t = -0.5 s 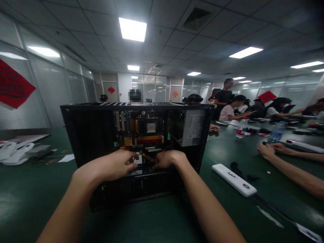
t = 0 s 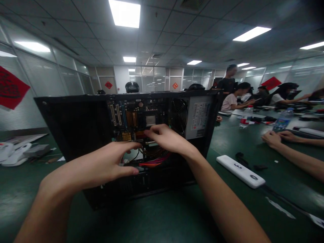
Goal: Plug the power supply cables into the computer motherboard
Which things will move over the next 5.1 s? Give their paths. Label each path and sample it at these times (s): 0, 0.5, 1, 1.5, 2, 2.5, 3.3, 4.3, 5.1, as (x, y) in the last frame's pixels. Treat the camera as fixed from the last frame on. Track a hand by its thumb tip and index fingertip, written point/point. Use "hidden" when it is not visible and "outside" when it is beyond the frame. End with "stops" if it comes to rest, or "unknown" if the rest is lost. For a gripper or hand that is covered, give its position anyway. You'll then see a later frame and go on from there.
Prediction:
multicolored power cable bundle with connector: (151, 157) (154, 149) (150, 145) (153, 146) (160, 146) (155, 146) (154, 143) (155, 152) (154, 153)
left hand: (138, 169)/(144, 146) (154, 151)/(155, 136) (148, 134)/(144, 125) (142, 146)/(141, 122) (135, 155)/(136, 146) (146, 145)/(141, 118) (146, 151)/(144, 125) (148, 143)/(152, 142) (148, 146)/(153, 145)
right hand: (144, 132)/(148, 142) (145, 135)/(144, 142) (147, 141)/(140, 149) (144, 134)/(147, 144) (150, 125)/(152, 131) (147, 132)/(148, 134) (152, 129)/(142, 124) (164, 143)/(160, 142) (163, 145)/(160, 144)

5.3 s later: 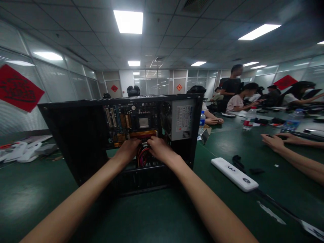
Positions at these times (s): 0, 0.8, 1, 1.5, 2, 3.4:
left hand: (139, 146)/(142, 145) (137, 147)/(138, 149) (136, 147)/(138, 149) (137, 147)/(138, 149) (139, 146)/(141, 148) (139, 146)/(136, 154)

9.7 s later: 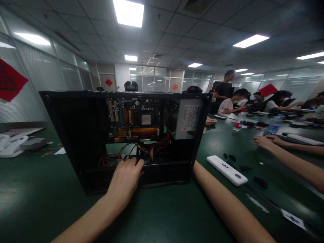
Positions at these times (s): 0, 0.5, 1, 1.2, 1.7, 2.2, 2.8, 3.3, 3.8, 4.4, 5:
multicolored power cable bundle with connector: (152, 152) (152, 152) (147, 152) (145, 151) (143, 149) (145, 145) (149, 145) (153, 143) (153, 142) (149, 144) (147, 151)
left hand: (138, 170)/(140, 168) (138, 158)/(139, 152) (140, 158)/(148, 155) (140, 157)/(145, 151) (138, 157)/(144, 143) (142, 138)/(143, 126) (143, 142)/(147, 119) (144, 138)/(147, 123) (144, 136)/(144, 121) (139, 132)/(143, 123) (143, 141)/(148, 139)

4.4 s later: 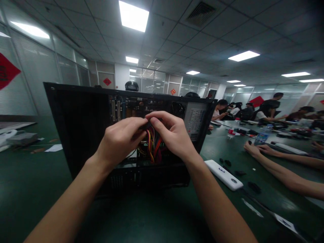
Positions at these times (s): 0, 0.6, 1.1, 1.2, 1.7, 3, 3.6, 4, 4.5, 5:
multicolored power cable bundle with connector: (153, 144) (148, 153) (145, 152) stops
left hand: (144, 132)/(148, 123) (145, 142)/(149, 141) (142, 145)/(145, 145) (143, 146)/(146, 146) (142, 146)/(145, 145) (143, 144)/(142, 145) (143, 144)/(143, 145) (144, 145)/(144, 145) stops
right hand: (152, 120)/(144, 118) (156, 142)/(148, 141) (155, 147)/(153, 146) (155, 147)/(152, 146) (154, 148)/(152, 147) (151, 145)/(149, 145) (150, 146)/(148, 144) (151, 145)/(149, 144) (152, 144)/(150, 142) (152, 143)/(152, 142)

